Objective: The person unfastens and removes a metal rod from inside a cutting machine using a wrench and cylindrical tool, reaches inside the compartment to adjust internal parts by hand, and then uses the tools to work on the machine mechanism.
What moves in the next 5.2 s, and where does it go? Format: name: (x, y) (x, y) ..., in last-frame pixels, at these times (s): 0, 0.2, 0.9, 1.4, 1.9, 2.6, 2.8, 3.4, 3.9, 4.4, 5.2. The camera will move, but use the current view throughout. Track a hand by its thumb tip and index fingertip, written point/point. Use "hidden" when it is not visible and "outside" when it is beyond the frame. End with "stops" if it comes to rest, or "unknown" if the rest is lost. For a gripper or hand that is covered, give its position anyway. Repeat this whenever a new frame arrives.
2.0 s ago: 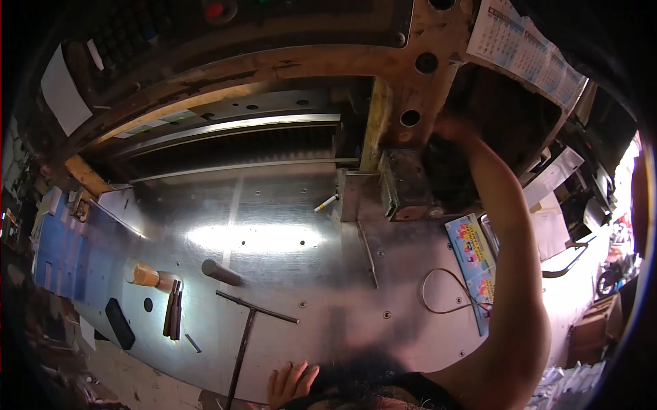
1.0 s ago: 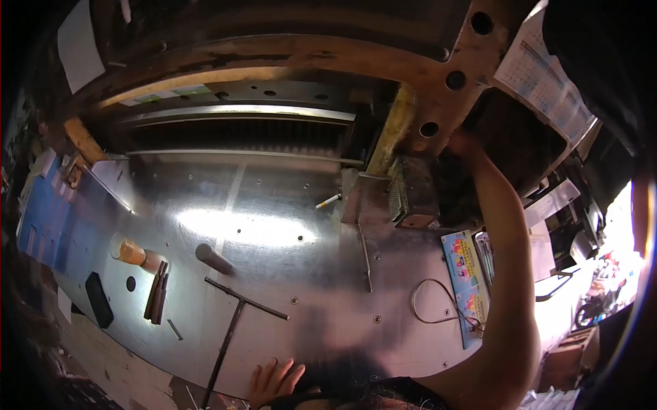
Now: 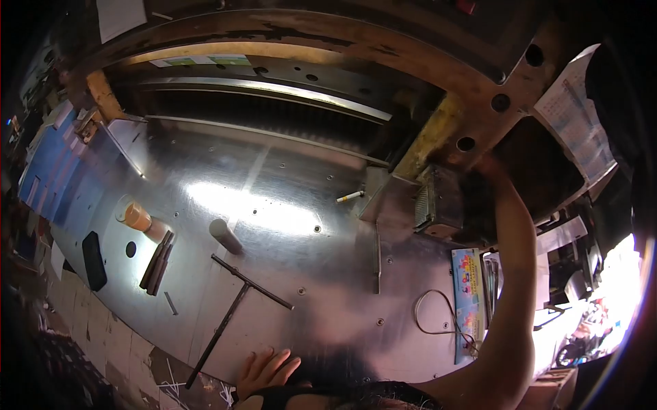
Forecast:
right hand: (459, 154)/(459, 134) (455, 151)/(463, 131) (458, 155)/(458, 134) (456, 146)/(467, 142) (460, 151)/(460, 135) (462, 143)/(468, 135) (462, 150)/(461, 140) (466, 143)/(473, 141) (460, 143)/(469, 141) (464, 143)/(471, 138) (449, 149)/(460, 134)

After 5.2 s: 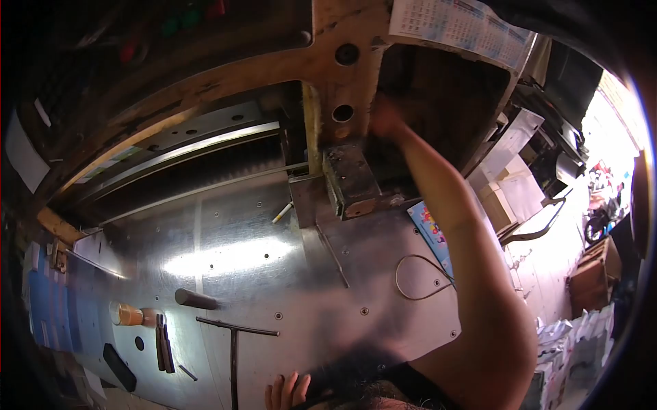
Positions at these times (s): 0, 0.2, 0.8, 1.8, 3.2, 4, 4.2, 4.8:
left hand: (322, 395)/(305, 374) (322, 396)/(302, 378) (330, 389)/(307, 382) (329, 390)/(306, 379) (310, 380)/(309, 379) stops
right hand: (352, 119)/(358, 99) (359, 111)/(363, 96) (388, 125)/(385, 98) (396, 134)/(388, 114) (399, 129)/(393, 107) (393, 131)/(389, 109) (396, 130)/(389, 108) (384, 116)/(372, 95)

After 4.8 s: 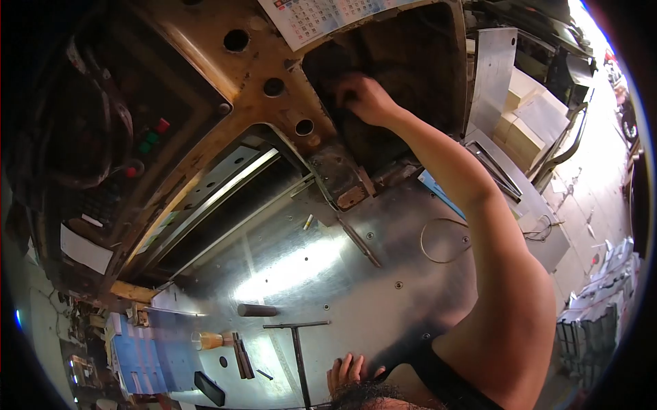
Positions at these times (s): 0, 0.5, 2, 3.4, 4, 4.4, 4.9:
left hand: (362, 361)/(360, 358) (362, 361)/(359, 358) (382, 365)/(360, 359) (368, 370)/(361, 360) (364, 363)/(360, 359) stops
right hand: (351, 106)/(332, 93) (346, 120)/(327, 88) (339, 116)/(338, 99) (344, 117)/(331, 94) (355, 111)/(342, 78) (377, 120)/(367, 91) (375, 121)/(365, 89)

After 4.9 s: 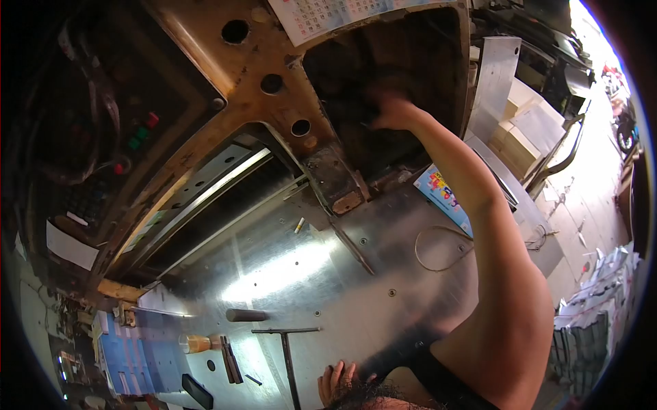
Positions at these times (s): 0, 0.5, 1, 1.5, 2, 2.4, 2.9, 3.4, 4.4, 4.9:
right hand: (373, 124)/(364, 91) (375, 125)/(366, 89) (372, 127)/(364, 94) (371, 125)/(365, 95) (370, 128)/(364, 96) (363, 117)/(356, 82) (347, 121)/(334, 104) (370, 124)/(365, 95) (349, 116)/(331, 93) (368, 126)/(355, 95)

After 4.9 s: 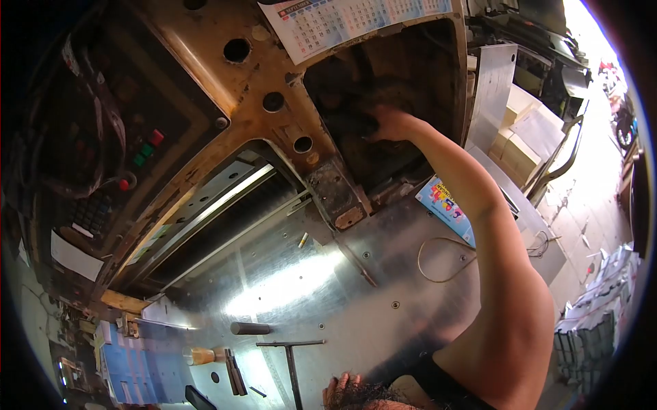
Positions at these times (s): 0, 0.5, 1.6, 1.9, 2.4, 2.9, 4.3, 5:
right hand: (369, 140)/(355, 109) (366, 143)/(363, 109) (365, 142)/(362, 106) (348, 145)/(334, 109) (335, 130)/(329, 107) (344, 125)/(336, 108) (364, 147)/(366, 114) (375, 286)/(368, 256)

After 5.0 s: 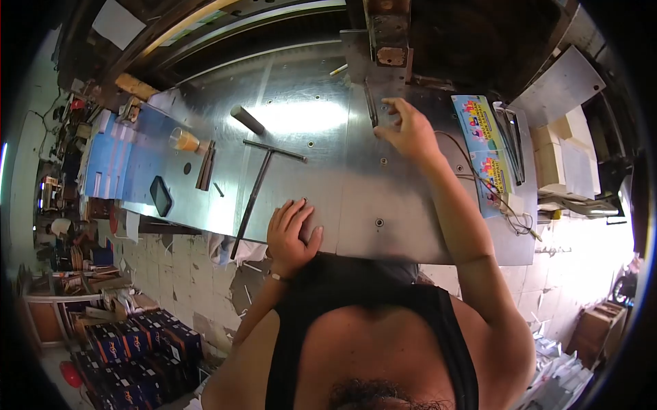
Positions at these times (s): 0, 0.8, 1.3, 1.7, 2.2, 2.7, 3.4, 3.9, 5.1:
T-handle metal wrench: (259, 182) (259, 182) (266, 179) (272, 184) (259, 184) (365, 65) (407, 15) (400, 15) (396, 19)
solid metal cylinder: (246, 120) (246, 120) (246, 120) (247, 121) (292, 105) (429, 145) (418, 147) (424, 140) (483, 18)
left hand: (318, 228)/(310, 209) (256, 206)/(247, 199) (255, 204)/(251, 199) (256, 205)/(252, 200) (250, 208)/(247, 202) (355, 80)/(353, 69) (405, 23)/(399, 15) (396, 24)/(390, 14) (393, 27)/(388, 19)
right hand: (379, 131)/(388, 104) (378, 134)/(384, 110) (288, 132)/(285, 93) (251, 135)/(248, 118) (292, 115)/(293, 113) (423, 156)/(427, 154) (415, 157)/(419, 152) (420, 150)/(423, 146) (476, 23)/(476, 40)

